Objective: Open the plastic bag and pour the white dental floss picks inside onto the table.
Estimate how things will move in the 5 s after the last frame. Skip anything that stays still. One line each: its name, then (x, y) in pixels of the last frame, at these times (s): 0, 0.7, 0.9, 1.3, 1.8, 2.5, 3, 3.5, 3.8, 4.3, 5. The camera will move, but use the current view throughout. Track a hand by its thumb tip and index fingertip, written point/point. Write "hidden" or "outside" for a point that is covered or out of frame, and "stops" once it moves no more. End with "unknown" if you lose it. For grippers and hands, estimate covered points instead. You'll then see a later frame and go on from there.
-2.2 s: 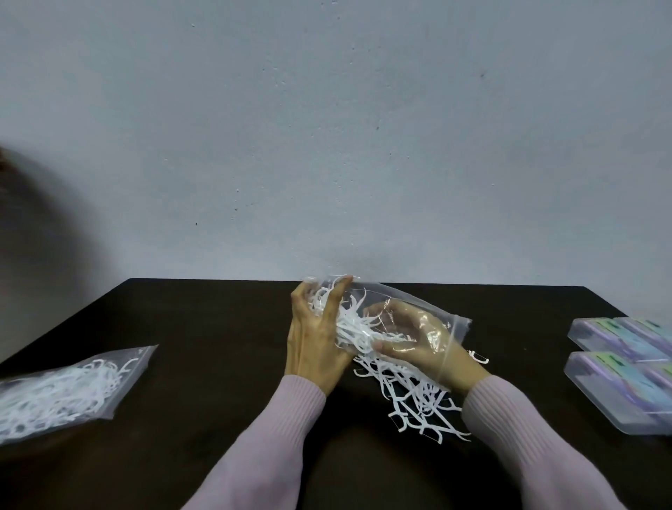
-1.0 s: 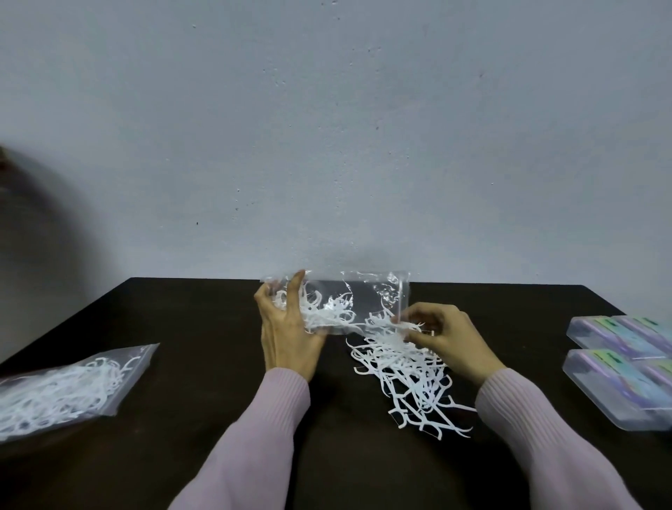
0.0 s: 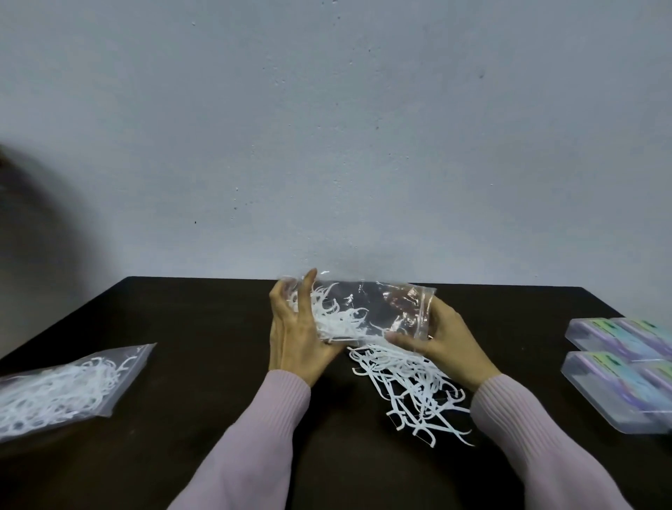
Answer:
clear zip plastic bag: (359, 310) (389, 324) (387, 323) (390, 326) (377, 320) (320, 297) (308, 289) (334, 295) (366, 315) (389, 321) (378, 318)
bunch of white floss picks: hidden (378, 339) (377, 336) (377, 330) (382, 329) (402, 310) (403, 339) hidden hidden hidden hidden
left hand: (352, 340)/(313, 269) (347, 346)/(349, 275) (349, 344)/(350, 277) (365, 344)/(341, 274) (362, 343)/(331, 269) (317, 319)/(271, 271) (307, 309)/(256, 274) (334, 321)/(284, 270) (357, 344)/(315, 267) (326, 345)/(341, 271) (304, 336)/(326, 263)
right hand: (383, 335)/(387, 290) (371, 350)/(371, 322) (375, 345)/(373, 327) (386, 332)/(382, 321) (392, 327)/(391, 319) (419, 313)/(420, 304) (419, 342)/(414, 332) (407, 316)/(401, 312) (390, 331)/(388, 301) (373, 348)/(369, 312) (386, 338)/(381, 329)

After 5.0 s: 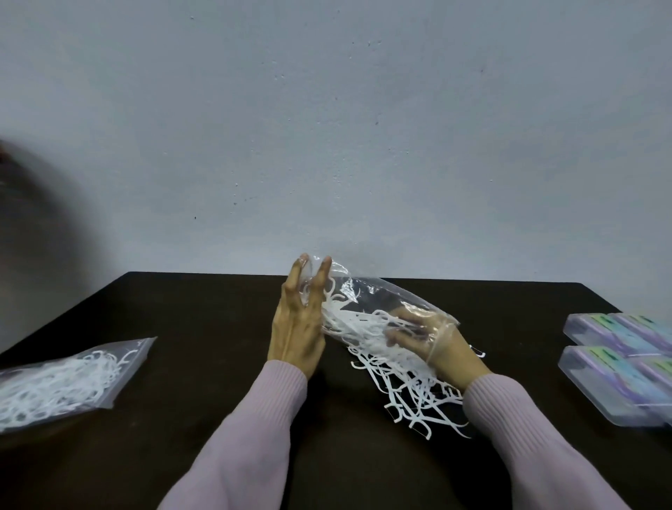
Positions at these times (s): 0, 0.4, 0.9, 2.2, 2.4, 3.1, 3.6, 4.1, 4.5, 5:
clear zip plastic bag: (376, 312) (348, 297) (310, 280) (380, 286) (379, 282) (369, 281) (358, 273) (337, 270) (341, 271) (305, 257)
bunch of white floss picks: (378, 326) (390, 313) (396, 328) hidden hidden hidden hidden hidden hidden hidden
left hand: (303, 330)/(324, 257) (288, 325)/(293, 253) (266, 323)/(247, 254) (316, 299)/(306, 273) (306, 284)/(308, 269) (319, 287)/(314, 258) (331, 295)/(328, 269) (342, 306)/(338, 286) (342, 304)/(338, 292) (308, 283)/(306, 267)
right hand: (383, 332)/(379, 323) (398, 319)/(394, 319) (412, 329)/(411, 324) (426, 305)/(411, 302) (418, 309)/(399, 307) (395, 318)/(377, 320) (391, 322)/(374, 322) (389, 319)/(374, 322) (390, 326)/(375, 330) (405, 327)/(399, 322)

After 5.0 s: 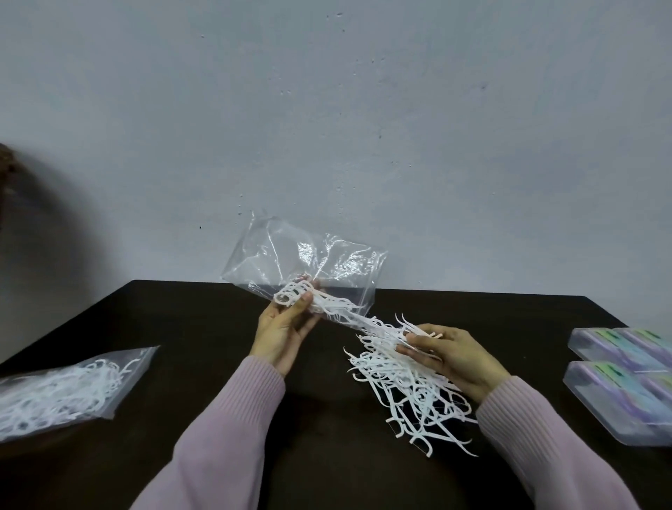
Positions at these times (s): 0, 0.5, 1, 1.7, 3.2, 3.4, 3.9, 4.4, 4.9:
clear zip plastic bag: (308, 268) (312, 274) (355, 287) (370, 290) (300, 277) (287, 279) (214, 321) (112, 411) (111, 411)
bunch of white floss picks: (313, 299) (320, 302) (360, 325) (374, 340) hidden hidden hidden hidden hidden
left hand: (311, 294)/(308, 278) (314, 298)/(311, 274) (346, 317)/(344, 277) (342, 302)/(357, 273) (239, 270)/(255, 262) (197, 270)/(210, 268) (80, 343)/(111, 297) outside outside
right hand: (407, 340)/(401, 335) (402, 337)/(396, 323) (393, 315)/(376, 309) (374, 357)/(378, 342) (337, 288)/(332, 292) (326, 284)/(328, 272) (246, 319)/(244, 288) (138, 405)/(126, 370) (130, 398)/(111, 377)

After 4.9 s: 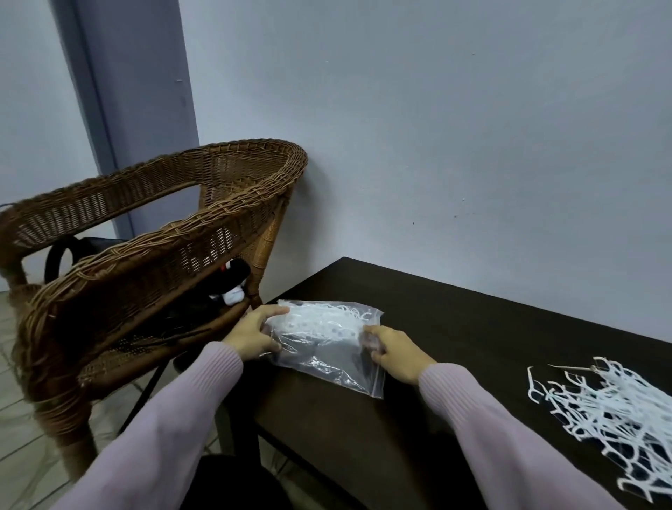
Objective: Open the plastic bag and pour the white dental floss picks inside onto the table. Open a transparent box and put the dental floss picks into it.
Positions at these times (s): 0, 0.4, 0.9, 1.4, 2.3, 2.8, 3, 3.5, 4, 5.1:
clear zip plastic bag: (326, 352) (337, 343) (328, 365) (320, 366) (320, 359) stops
left hand: (278, 347)/(289, 310) (291, 320)/(303, 296) (284, 358)/(294, 316) (264, 357)/(299, 331) (388, 358)/(408, 333) (657, 421)/(646, 367) outside outside outside outside
right hand: (377, 348)/(361, 327) (387, 336)/(374, 313) (387, 369)/(385, 339) (376, 371)/(367, 350) (431, 367)/(416, 347) (669, 414)/(645, 379) outside outside outside outside

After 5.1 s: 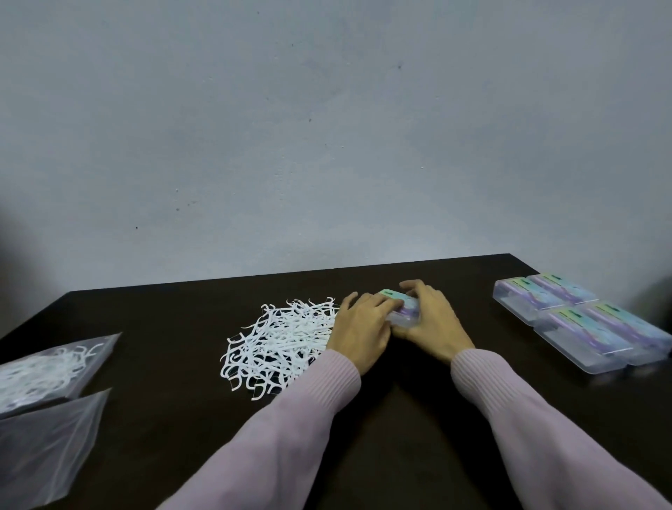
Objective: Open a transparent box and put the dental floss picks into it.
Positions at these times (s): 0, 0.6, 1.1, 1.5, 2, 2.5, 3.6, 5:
transparent hinged box: (399, 308) (400, 308) (418, 310) (411, 313) (419, 320) (414, 321) stops
small bunch of white floss picks: hidden hidden hidden hidden hidden hidden (263, 337) (341, 273)
small bunch of white floss picks: hidden hidden hidden hidden hidden hidden (308, 330) (383, 285)
left hand: (386, 312)/(401, 290) (372, 331)/(387, 306) (397, 324)/(404, 308) (388, 292)/(394, 271) (395, 313)/(394, 293) (374, 313)/(378, 294) (275, 348)/(281, 327) (338, 285)/(339, 277)
right hand: (379, 324)/(395, 285) (384, 322)/(396, 282) (400, 324)/(423, 291) (408, 332)/(425, 303) (413, 356)/(435, 298) (393, 322)/(395, 299) (304, 332)/(300, 322) (390, 286)/(387, 271)

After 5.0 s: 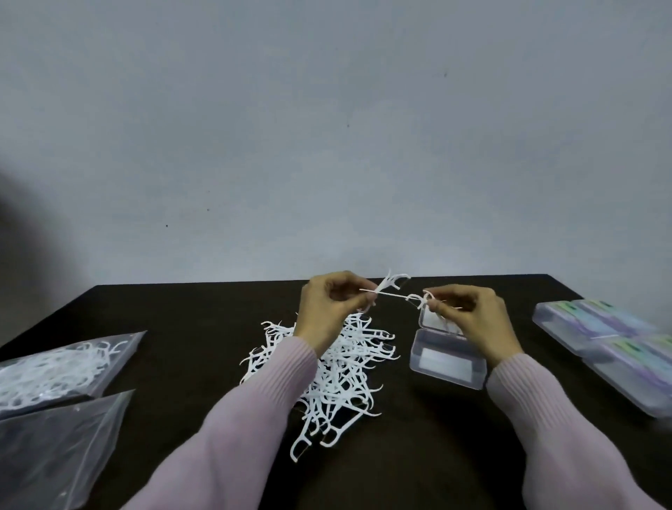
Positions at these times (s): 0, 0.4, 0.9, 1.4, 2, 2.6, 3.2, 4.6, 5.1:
small bunch of white floss picks: (384, 286) (435, 309) (447, 342) (447, 359) stops
small bunch of white floss picks: (423, 301) (453, 308) (462, 339) (457, 362) stops
small bunch of white floss picks: hidden hidden hidden hidden hidden hidden (300, 347) (354, 302) (410, 303)
small bunch of white floss picks: hidden hidden hidden hidden hidden hidden (356, 346) (425, 294) (443, 334)
left hand: (374, 298)/(376, 289) (430, 314)/(430, 308) (427, 341)/(445, 330) (403, 328)/(431, 319) (308, 348)/(314, 329) (303, 354)/(303, 325) (300, 353)/(307, 338) (351, 313)/(351, 301) (414, 309)/(415, 297)
right hand: (428, 302)/(425, 286) (436, 334)/(435, 317) (455, 344)/(447, 328) (450, 339)/(437, 331) (349, 362)/(346, 325) (345, 353)/(345, 328) (348, 344)/(345, 332) (426, 297)/(420, 283) (442, 336)/(432, 326)

